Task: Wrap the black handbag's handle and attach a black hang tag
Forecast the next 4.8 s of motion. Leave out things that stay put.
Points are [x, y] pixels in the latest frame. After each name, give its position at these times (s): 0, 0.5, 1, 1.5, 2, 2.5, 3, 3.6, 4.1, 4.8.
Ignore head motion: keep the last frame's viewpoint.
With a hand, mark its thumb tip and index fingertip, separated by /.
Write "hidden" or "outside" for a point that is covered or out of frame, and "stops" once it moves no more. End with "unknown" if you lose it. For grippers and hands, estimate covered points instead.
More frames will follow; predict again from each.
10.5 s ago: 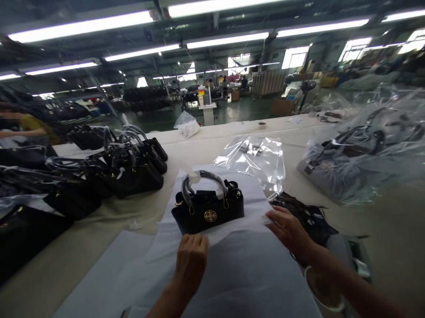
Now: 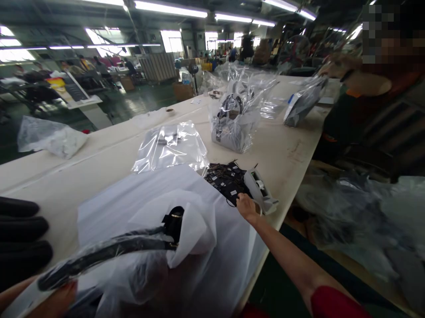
black handbag with gold emblem: hidden hidden [148, 311] [148, 311] [148, 311] [148, 311] outside outside hidden hidden
white wrapping sheet: hidden [167, 224] [167, 224] [167, 224] [167, 224] [167, 224] [147, 268] outside outside outside
black hang tag: hidden hidden [240, 207] [233, 218] [232, 218] [237, 219] hidden hidden outside hidden

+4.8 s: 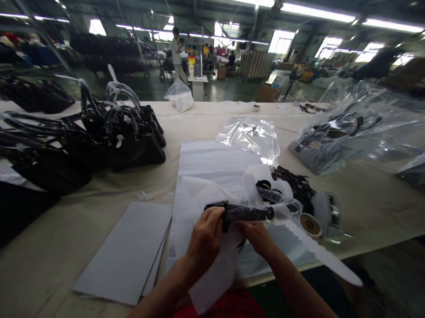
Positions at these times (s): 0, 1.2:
white wrapping sheet: [220, 247] [212, 241]
left hand: [219, 222]/[228, 214] [214, 208]/[211, 210]
right hand: [235, 221]/[244, 232] [235, 228]/[233, 231]

